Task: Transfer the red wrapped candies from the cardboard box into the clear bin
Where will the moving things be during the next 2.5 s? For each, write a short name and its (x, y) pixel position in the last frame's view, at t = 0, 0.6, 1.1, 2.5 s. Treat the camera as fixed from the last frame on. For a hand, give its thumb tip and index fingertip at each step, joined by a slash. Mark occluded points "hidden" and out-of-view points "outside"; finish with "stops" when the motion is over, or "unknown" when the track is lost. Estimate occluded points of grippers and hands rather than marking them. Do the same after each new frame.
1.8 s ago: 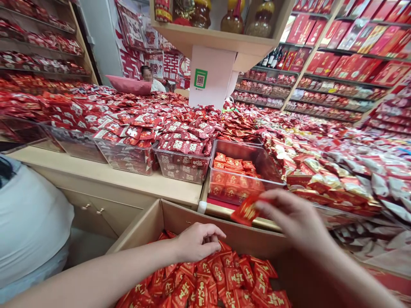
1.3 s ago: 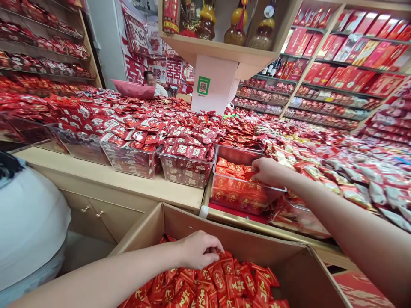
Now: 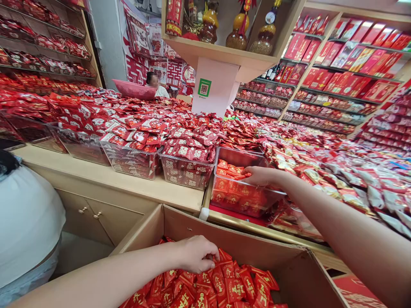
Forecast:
left hand: (211, 266)/(220, 263) (211, 269)/(218, 265) (225, 249)/(236, 249) (248, 179)/(245, 177)
right hand: (241, 185)/(241, 179) (248, 184)/(241, 183) (252, 186)/(242, 185) (262, 167)/(260, 166)

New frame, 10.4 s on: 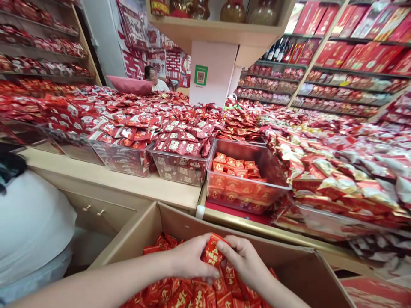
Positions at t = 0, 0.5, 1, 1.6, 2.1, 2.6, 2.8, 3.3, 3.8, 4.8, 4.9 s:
red wrapped candy with gold lettering: (213, 251) (249, 158) (250, 165) hidden hidden hidden hidden hidden hidden hidden hidden
left hand: (221, 277)/(225, 249) (210, 284)/(221, 276) (198, 276)/(211, 275) (196, 279)/(207, 276) (191, 280)/(203, 279) (191, 283)/(203, 275) (191, 284)/(204, 273) (190, 287)/(201, 275) (185, 289)/(199, 275) (184, 290)/(197, 264) (186, 287)/(196, 264)
right hand: (218, 244)/(219, 260) (256, 157)/(251, 159) (259, 161)/(253, 165) (257, 172)/(254, 168) unknown

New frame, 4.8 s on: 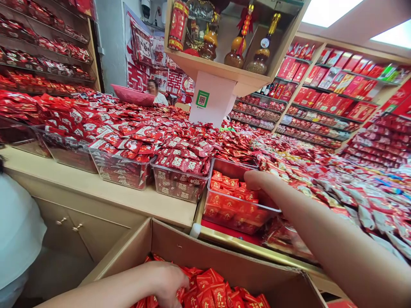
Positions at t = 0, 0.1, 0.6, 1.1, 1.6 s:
left hand: outside/(190, 294) outside/(189, 294) outside/(188, 291) outside/(221, 290) (227, 304)/(226, 303)
right hand: (248, 192)/(246, 192) (250, 185)/(251, 184) outside outside (226, 286)/(233, 287)

